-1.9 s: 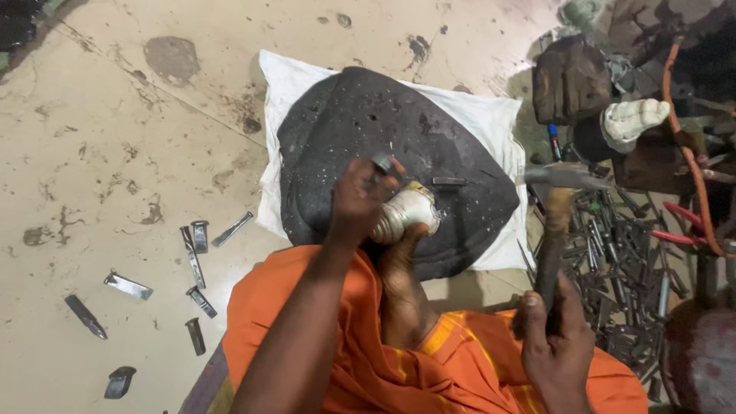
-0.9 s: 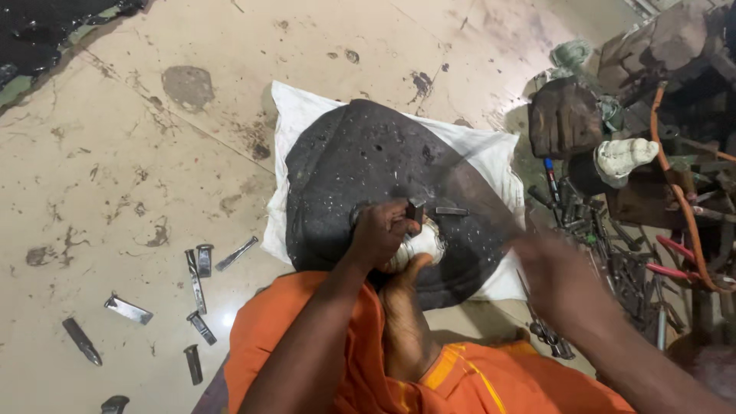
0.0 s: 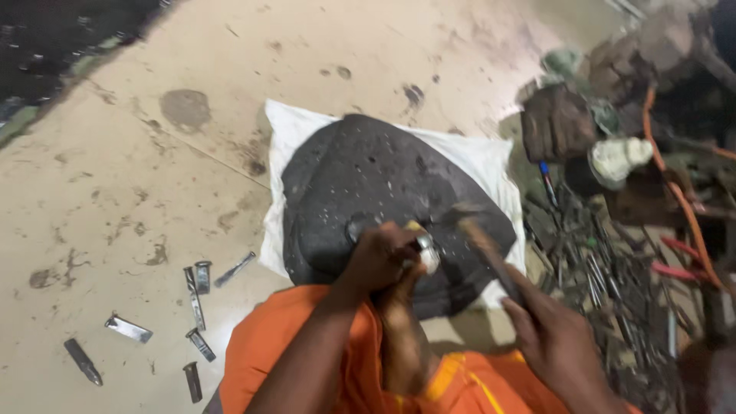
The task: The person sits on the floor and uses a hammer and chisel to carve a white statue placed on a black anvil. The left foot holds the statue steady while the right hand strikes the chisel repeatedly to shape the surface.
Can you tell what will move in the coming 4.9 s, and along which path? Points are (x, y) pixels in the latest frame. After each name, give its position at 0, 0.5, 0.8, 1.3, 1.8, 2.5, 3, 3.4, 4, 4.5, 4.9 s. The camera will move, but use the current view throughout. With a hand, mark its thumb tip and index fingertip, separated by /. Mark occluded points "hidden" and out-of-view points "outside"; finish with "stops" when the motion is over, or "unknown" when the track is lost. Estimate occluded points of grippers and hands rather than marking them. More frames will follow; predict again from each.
wooden-handled hammer: (492, 259) (572, 267) (554, 260) (523, 248) (493, 237) (509, 265) (523, 282) (503, 297) (445, 311) (431, 307) (426, 303)
short steel chisel: (421, 243) (386, 210) (406, 224) (413, 218) (419, 216) (426, 239) (432, 251) (391, 218) hidden hidden hidden
left hand: (416, 252)/(415, 244) (396, 222)/(399, 217) (407, 235)/(406, 230) (411, 227)/(413, 223) (421, 230)/(422, 223) (430, 251)/(431, 231) (429, 265)/(433, 243) (392, 241)/(386, 216) (112, 395)/(85, 384) (317, 255)/(284, 223) (362, 238)/(329, 223)
right hand: (512, 301)/(523, 262) (545, 312)/(558, 292) (568, 272)/(576, 251) (551, 262)/(548, 237) (532, 267)/(537, 249) (538, 317)/(544, 284) (533, 323)/(546, 293) (503, 339)/(508, 329) (446, 328)/(436, 335) (436, 314)/(425, 313) (430, 306)/(427, 294)

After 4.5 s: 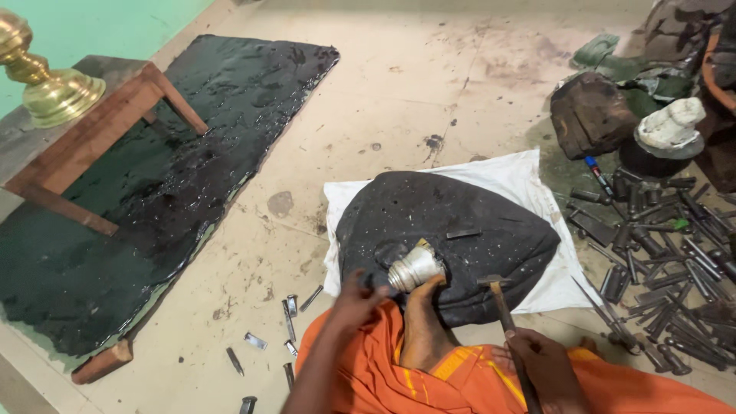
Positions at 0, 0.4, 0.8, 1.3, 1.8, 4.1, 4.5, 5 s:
wooden-handled hammer: (509, 330) (503, 327) (502, 334) (508, 339) (521, 345) (570, 322) outside (590, 288)
silvery-white tiered statue: (416, 267) (419, 264) (451, 260) (423, 259) (424, 265) (420, 270) stops
left hand: (383, 290)/(361, 271) (418, 271)/(394, 265) (441, 279)/(419, 244) (421, 272)/(392, 269) (430, 295)/(412, 284) outside outside (290, 369)/(278, 360)
right hand: (514, 336)/(507, 338) (504, 328)/(505, 318) (502, 332)/(502, 322) (504, 338)/(504, 325) (518, 349)/(519, 330) (561, 333)/(561, 325) outside/(719, 243) (575, 293)/(580, 288)

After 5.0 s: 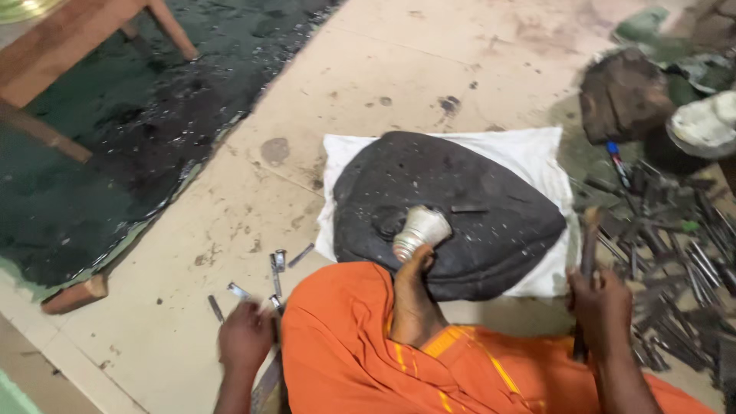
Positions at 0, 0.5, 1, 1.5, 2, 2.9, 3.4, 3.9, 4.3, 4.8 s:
wooden-handled hammer: (587, 270) (535, 278) (532, 277) (531, 275) (531, 279) (539, 260) (541, 266) (542, 267) (548, 268) (591, 242)
short steel chisel: hidden hidden hidden hidden hidden (295, 386) (283, 356) (269, 323) (257, 293) (426, 210)
small dark rounded support piece: (388, 221) (388, 229) (398, 268) (398, 263) (395, 264) (404, 256) (404, 257) (404, 257) (404, 257) hidden
left hand: (276, 314)/(264, 304) (405, 245)/(414, 212) (392, 276)/(395, 240) (394, 273)/(396, 241) (399, 277)/(395, 236) (411, 260)/(410, 223) (298, 266)/(289, 242) (298, 372)/(299, 378) (285, 293)/(277, 286) (443, 213)/(444, 206)
right hand: (571, 274)/(576, 269) (532, 298)/(542, 272) (521, 295)/(538, 268) (525, 296)/(535, 265) (525, 298)/(535, 268) (522, 289)/(528, 274) (523, 284)/(525, 292) (544, 294)/(552, 272) (548, 295)/(549, 285) (578, 282)/(584, 266)

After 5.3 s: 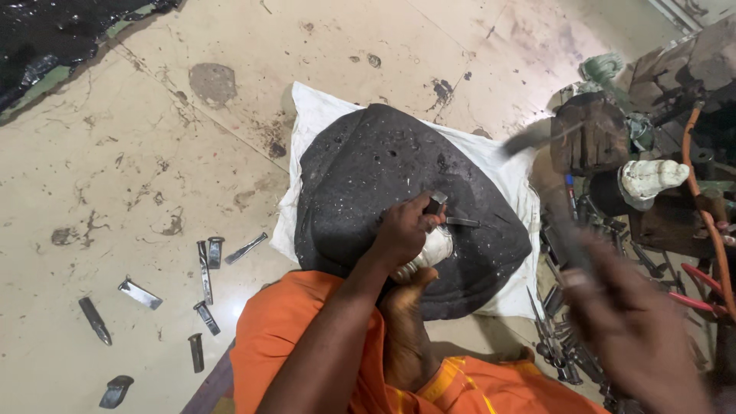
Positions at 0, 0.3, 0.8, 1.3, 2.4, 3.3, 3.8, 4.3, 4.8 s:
wooden-handled hammer: (563, 224) (492, 245) (621, 224) (609, 267) (589, 289) (633, 206) (667, 143) (518, 152) (549, 150)
short steel chisel: (435, 204) (438, 212) (449, 213) (456, 225) (426, 198) (407, 198) (425, 210) (424, 209) (427, 216)
left hand: (433, 216)/(438, 206) (434, 222)/(436, 207) (442, 228)/(445, 212) (445, 229)/(453, 217) (428, 203)/(432, 198) (412, 202)/(419, 193) (427, 213)/(433, 209) (425, 211)/(431, 213) (425, 216)/(432, 216)
right hand: (590, 295)/(590, 265) (535, 289)/(541, 263) (595, 302)/(592, 286) (572, 328)/(576, 310) (572, 316)/(572, 298) (625, 264)/(639, 226) (618, 211)/(605, 212) (544, 232)/(543, 215) (562, 240)/(561, 224)

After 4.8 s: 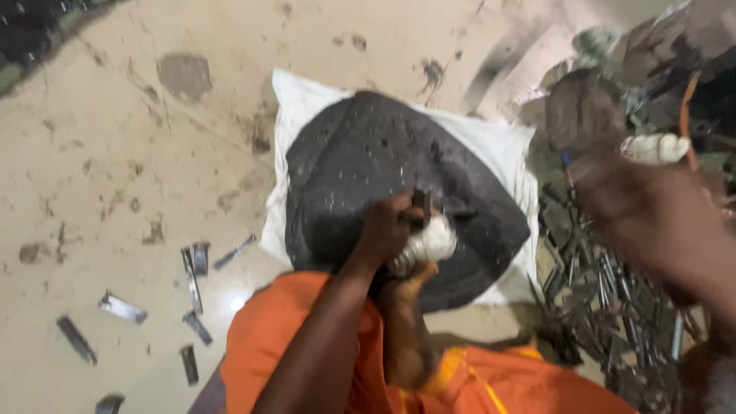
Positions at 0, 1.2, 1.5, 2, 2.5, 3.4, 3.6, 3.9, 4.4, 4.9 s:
wooden-handled hammer: (546, 132) (546, 214) (586, 239) (556, 250) (527, 260) (474, 269) (583, 295) (552, 284) (481, 281) (541, 302)
short steel chisel: (421, 207) (413, 213) (401, 186) (416, 209) (408, 218) (402, 219) (400, 211) (407, 215) (412, 224) (413, 218)
left hand: (420, 207)/(426, 206) (405, 225)/(413, 222) (410, 200)/(415, 189) (406, 217)/(417, 207) (396, 222)/(410, 212) (396, 221)/(411, 216) (394, 217)/(403, 215) (400, 217)/(413, 208) (411, 226)/(422, 219) (407, 218)/(420, 211)
right hand: (562, 226)/(561, 209) (546, 275)/(544, 272) (562, 298)/(583, 259) (547, 295)/(555, 267) (530, 325)/(550, 287) (503, 320)/(512, 281) (548, 333)/(560, 288) (522, 342)/(531, 298) (518, 334)/(522, 292) (521, 341)/(522, 318)

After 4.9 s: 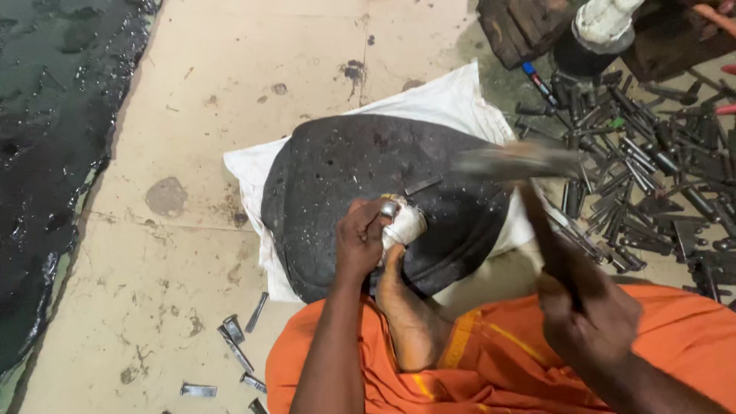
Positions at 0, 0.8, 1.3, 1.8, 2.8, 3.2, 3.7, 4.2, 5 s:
wooden-handled hammer: (543, 230) (494, 199) (458, 205) (485, 203) (488, 224) (507, 225) (658, 131) (649, 273) (496, 236)
short steel chisel: (388, 212) (362, 190) (381, 196) (388, 201) (398, 220) (397, 222) (388, 197) (401, 208) (408, 214)
left hand: (383, 214)/(390, 203) (377, 193)/(376, 185) (387, 202)/(386, 194) (386, 210)/(394, 191) (386, 224)/(402, 200) (394, 228)/(399, 206) (391, 202)/(396, 190) (389, 221)/(403, 193) (398, 232)/(406, 213)
right hand: (537, 276)/(534, 253) (511, 246)/(514, 211) (501, 238)/(492, 207) (507, 253)/(508, 215) (519, 267)/(522, 236) (524, 262)/(525, 236) (579, 242)/(586, 205) (530, 286)/(529, 260) (521, 269)/(518, 246)

